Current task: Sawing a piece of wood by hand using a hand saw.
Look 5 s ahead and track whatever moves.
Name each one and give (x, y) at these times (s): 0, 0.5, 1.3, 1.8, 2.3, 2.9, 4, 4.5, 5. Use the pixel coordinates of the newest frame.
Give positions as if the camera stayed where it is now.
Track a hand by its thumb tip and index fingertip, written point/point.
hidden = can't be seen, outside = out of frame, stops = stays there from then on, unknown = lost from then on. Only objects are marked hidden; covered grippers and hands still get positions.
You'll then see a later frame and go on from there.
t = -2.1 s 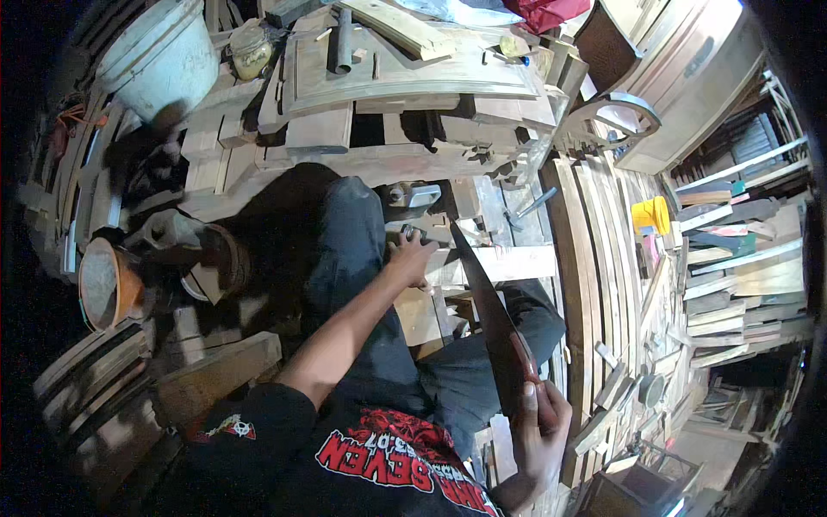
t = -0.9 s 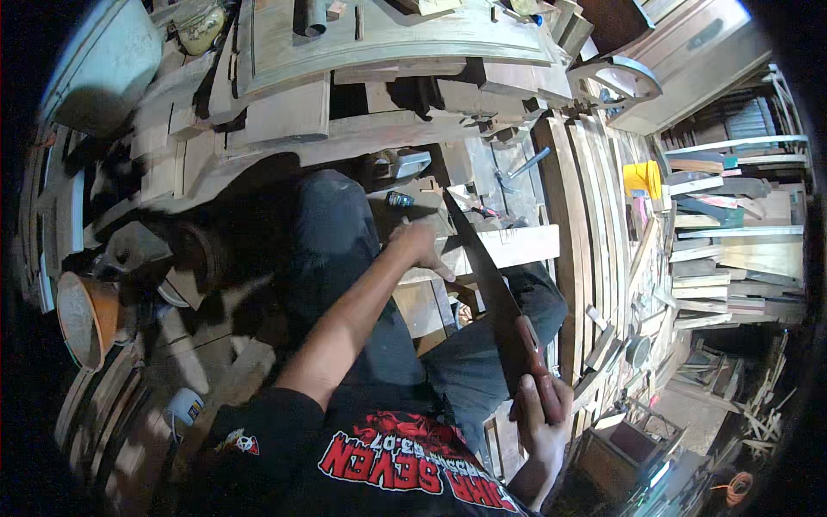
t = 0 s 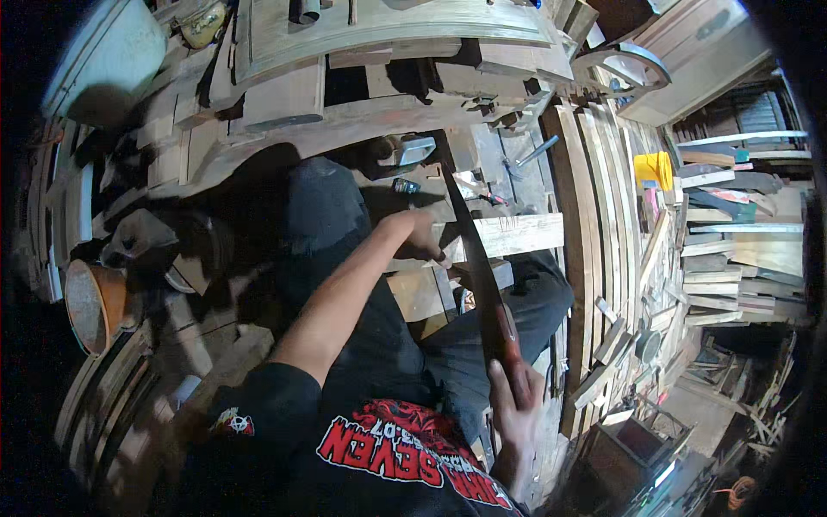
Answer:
hand saw with reddish-brown handle: (482, 271) (470, 247) (476, 266) (469, 247) (483, 293) (471, 260) (469, 250) (470, 252) (473, 275)
right hand: (491, 369)/(501, 370) (490, 330)/(506, 326) (487, 338)/(490, 357) (475, 314)/(478, 324) (488, 383)/(489, 384) (475, 335)/(488, 332) (476, 326)/(485, 324) (469, 316)/(471, 333) (477, 361)/(484, 376)

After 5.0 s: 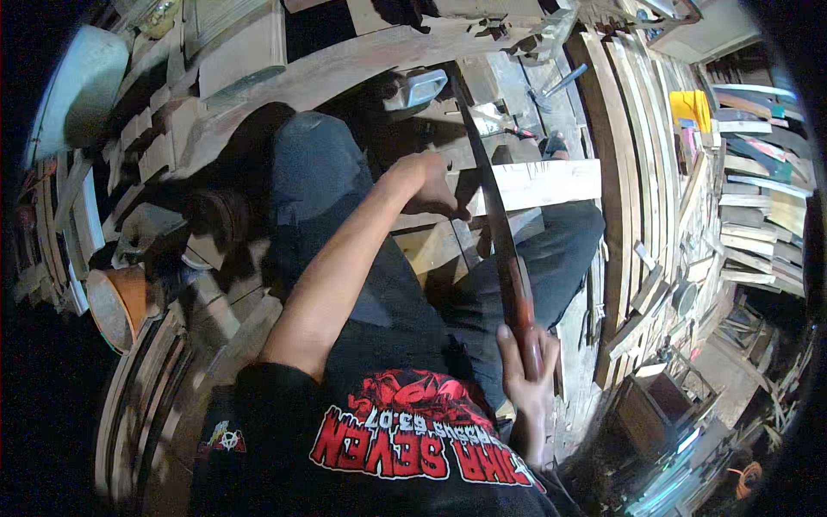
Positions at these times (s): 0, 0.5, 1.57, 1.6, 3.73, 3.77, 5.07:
hand saw with reddish-brown handle: (499, 226) (504, 248) (491, 218) (491, 216) (495, 249) (505, 231) (494, 257)
pale wooden plank: (505, 187) (505, 183) (500, 182) (502, 177) (497, 180) (506, 186) (490, 178)
left hand: (452, 214)/(431, 183) (452, 209)/(441, 174) (444, 202)/(433, 173) (444, 198)/(432, 170) (449, 196)/(441, 171) (453, 200)/(444, 175) (433, 193)/(424, 164)
right hand: (504, 329)/(511, 345) (508, 361)/(517, 361) (490, 315)/(497, 338) (482, 311)/(491, 334) (484, 372)/(499, 359) (487, 345)/(504, 334) (489, 348)/(492, 355)

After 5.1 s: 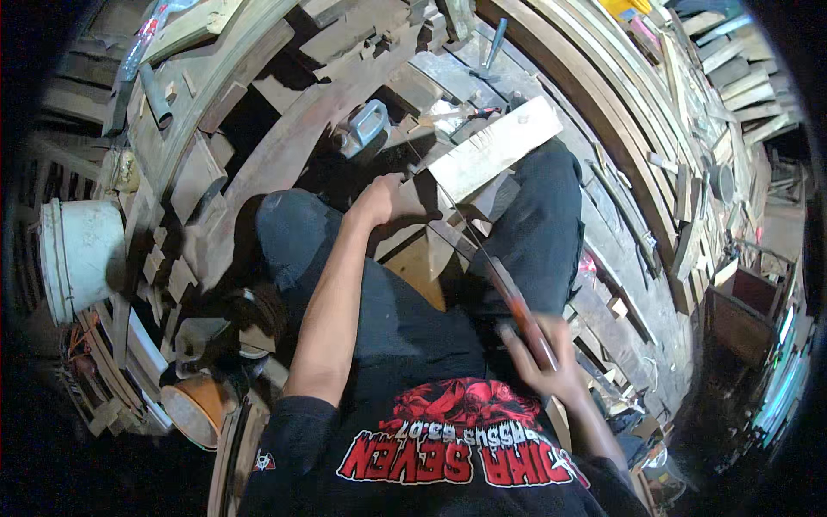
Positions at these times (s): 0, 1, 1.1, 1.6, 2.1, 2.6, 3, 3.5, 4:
hand saw with reddish-brown handle: (476, 239) (438, 183) (448, 189) (538, 162) (541, 133) (553, 153) (546, 162) (513, 217) (508, 223)
pale wooden plank: (465, 168) (469, 167) (472, 165) (472, 167) (468, 170) (450, 145) (446, 145) (460, 134) (456, 133)
left hand: (419, 206)/(404, 185) (431, 213)/(415, 184) (433, 213)/(414, 180) (444, 211)/(417, 165) (455, 213)/(430, 164) (441, 189)/(408, 150) (436, 189)/(405, 147) (423, 180)/(408, 163) (426, 178)/(401, 156)
right hand: (506, 328)/(515, 334) (487, 285)/(510, 300) (492, 296)/(516, 307) (588, 279)/(612, 268) (610, 255)/(617, 250) (623, 266)/(634, 256) (638, 285)/(649, 276) (606, 317)/(618, 301) (605, 330)/(610, 326)

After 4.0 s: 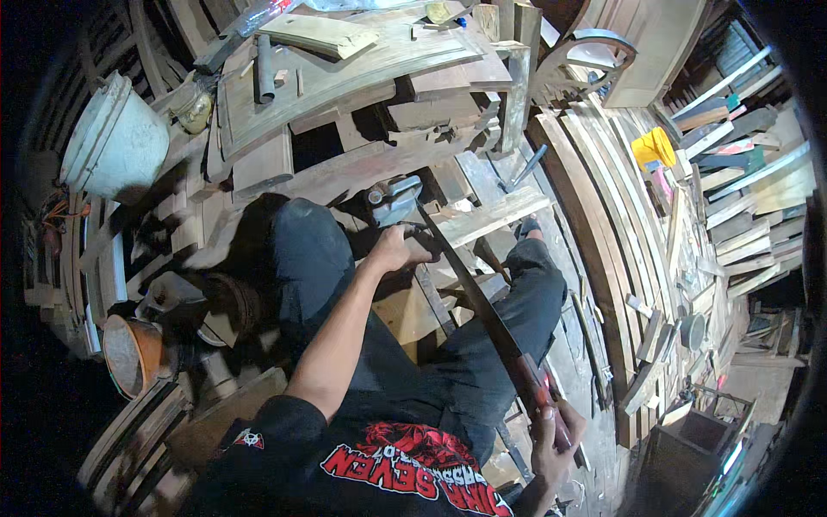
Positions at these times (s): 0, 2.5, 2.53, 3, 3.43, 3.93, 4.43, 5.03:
hand saw with reddish-brown handle: (485, 310) (464, 313) (472, 313) (499, 324) (481, 318) (470, 315) (462, 312) (459, 317)
pale wooden plank: (465, 229) (435, 216) (443, 218) (459, 218) (446, 222) (453, 234) (454, 239) (458, 252)
left hand: (428, 257)/(414, 231) (400, 239)/(394, 230) (395, 243)/(391, 233) (416, 242)/(398, 237) (404, 231)/(394, 226) (409, 235)/(401, 242) (414, 243)/(400, 250) (411, 247)/(395, 255)
right hand: (543, 412)/(548, 412) (513, 399)/(519, 416) (511, 400)/(519, 417) (545, 404)/(544, 416) (515, 398)/(522, 411) (511, 398)/(522, 392) (501, 393)/(515, 408) (491, 398)/(500, 414)

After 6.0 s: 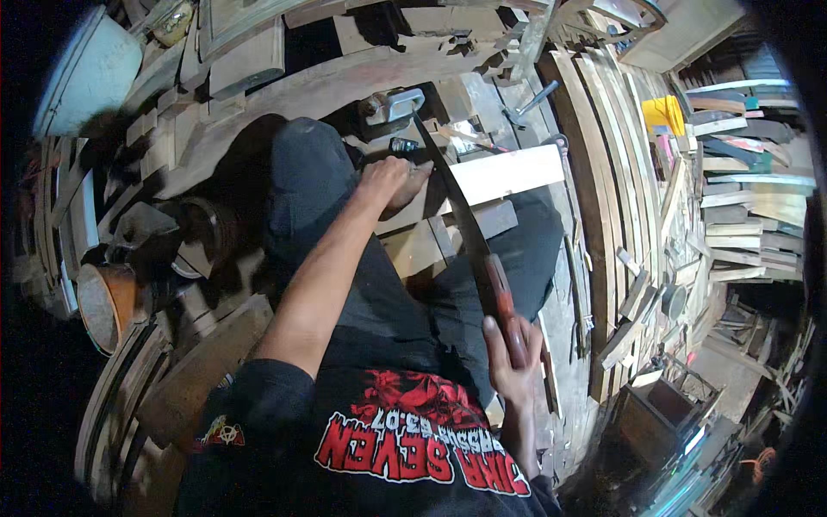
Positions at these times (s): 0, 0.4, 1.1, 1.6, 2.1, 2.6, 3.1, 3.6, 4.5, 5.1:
hand saw with reddish-brown handle: (470, 235) (469, 233) (480, 279) (483, 283) (460, 226) (471, 277) (476, 274) (463, 214) (470, 221) (504, 285)
right hand: (493, 322)/(499, 339) (498, 332)/(506, 351) (498, 401)/(508, 411) (495, 389)/(505, 397) (469, 307)/(478, 326) (486, 386)/(497, 373) (485, 381)/(494, 361) (472, 294)/(479, 311) (491, 302)/(494, 309) (541, 393)/(540, 393)

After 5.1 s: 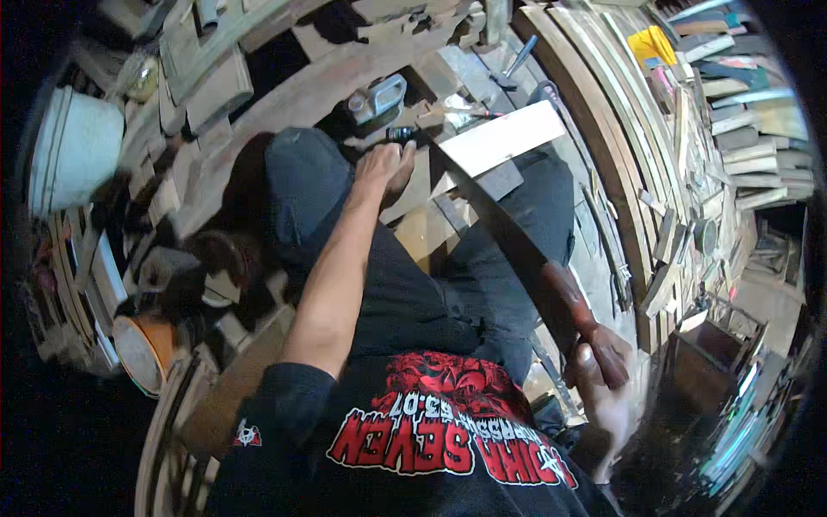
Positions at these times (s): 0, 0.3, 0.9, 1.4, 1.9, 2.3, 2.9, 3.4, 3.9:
hand saw with reddish-brown handle: (514, 246) (554, 217) (616, 293) (577, 297) (595, 295) (602, 313) hidden hidden hidden
pale wooden plank: (473, 153) (467, 151) (461, 146) (471, 149) (454, 142) (458, 140) (466, 160) stops
left hand: (414, 143)/(397, 157) (407, 145)/(391, 158) (427, 158)/(393, 148) (436, 166)/(404, 157) (413, 159)/(391, 134) (414, 159)/(391, 127) (305, 155)/(265, 124) (419, 196)/(398, 141) (434, 202)/(416, 150)
right hand: (573, 353)/(574, 354) (645, 381)/(674, 332) (619, 372)/(616, 352) (583, 364)/(575, 350) (589, 365)/(584, 350) (614, 335)/(602, 329) (579, 251)/(582, 257) (540, 237)/(547, 237) (586, 217)/(587, 217)

